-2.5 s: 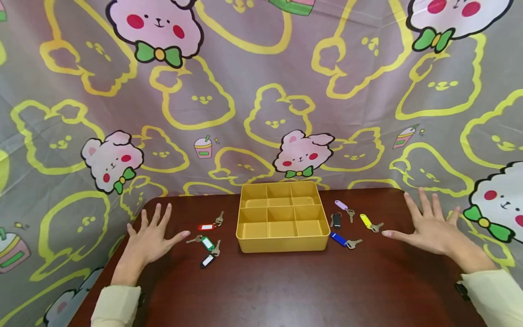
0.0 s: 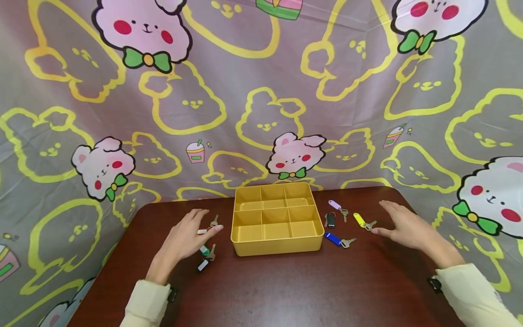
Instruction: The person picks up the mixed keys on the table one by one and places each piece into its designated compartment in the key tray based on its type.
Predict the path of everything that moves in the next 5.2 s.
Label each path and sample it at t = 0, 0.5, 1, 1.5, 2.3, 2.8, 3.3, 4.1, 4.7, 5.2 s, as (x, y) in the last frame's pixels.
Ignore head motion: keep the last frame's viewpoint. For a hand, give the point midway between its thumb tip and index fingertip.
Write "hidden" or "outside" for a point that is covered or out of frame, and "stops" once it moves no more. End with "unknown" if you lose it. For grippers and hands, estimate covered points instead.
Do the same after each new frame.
left hand: (213, 219) (224, 218) (236, 222) (244, 222) (248, 224) stops
right hand: (377, 217) (373, 217) (371, 220) (368, 222) (361, 225) (359, 228) (357, 228) (357, 226) (358, 226) (361, 227)

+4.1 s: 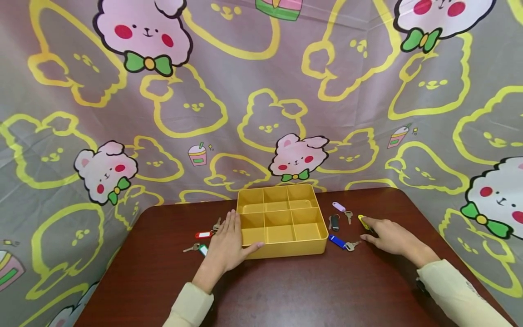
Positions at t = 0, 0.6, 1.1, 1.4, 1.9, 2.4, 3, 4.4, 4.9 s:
right hand: (361, 229) (362, 228) (365, 230) (366, 229) (366, 232) (367, 235) (366, 239) (362, 226) (363, 230)

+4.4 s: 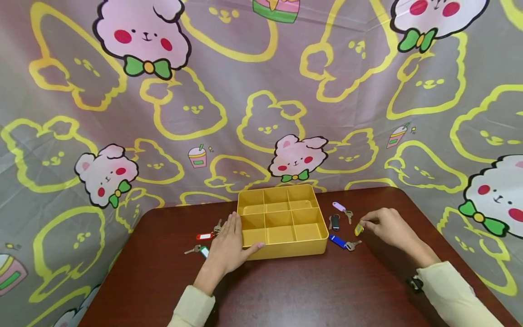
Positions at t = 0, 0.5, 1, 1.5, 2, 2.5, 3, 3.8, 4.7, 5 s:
key with yellow tag: (360, 229) (360, 232) (353, 227) (352, 219) (351, 215) (346, 213) (342, 209) (336, 205) (327, 196) (324, 193)
right hand: (362, 225) (363, 229) (356, 223) (357, 215) (357, 209) (354, 204) (349, 200) (343, 196) (332, 187) (329, 184)

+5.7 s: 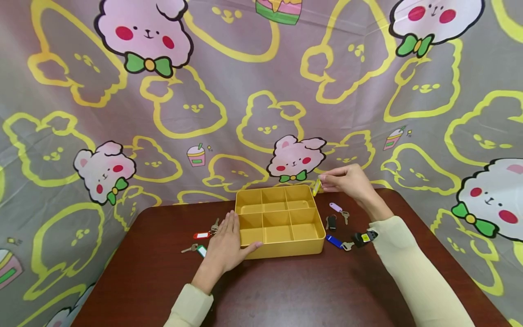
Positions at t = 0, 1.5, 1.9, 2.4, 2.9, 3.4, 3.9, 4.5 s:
key with yellow tag: (317, 186) (303, 183) (300, 182) (296, 184) (295, 185) (296, 188) (298, 194) (292, 206)
right hand: (321, 177) (305, 174) (302, 174) (299, 174) (298, 178) (297, 181) stops

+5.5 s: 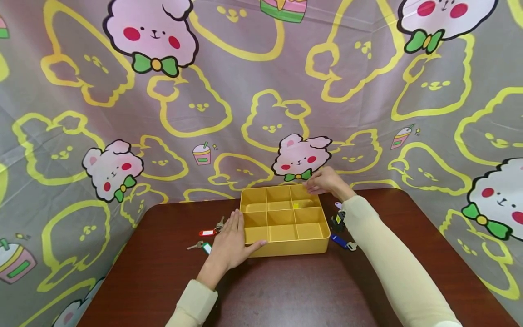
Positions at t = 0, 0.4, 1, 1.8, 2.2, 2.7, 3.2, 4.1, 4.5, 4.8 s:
right hand: (305, 185) (306, 185) (307, 186) (311, 189) (315, 195) (322, 205) (327, 215) (331, 230) (333, 234) (336, 240)

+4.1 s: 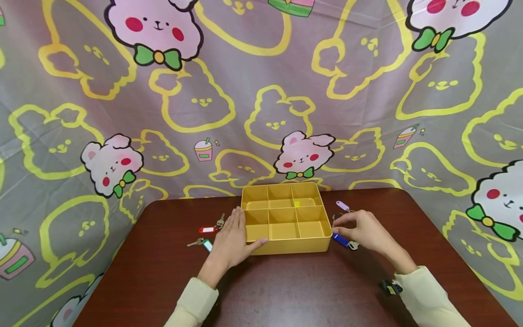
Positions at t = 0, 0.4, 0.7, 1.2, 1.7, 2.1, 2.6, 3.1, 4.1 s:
right hand: (334, 229) (336, 233) (339, 239) (343, 246) (344, 248) (345, 246) (345, 248) stops

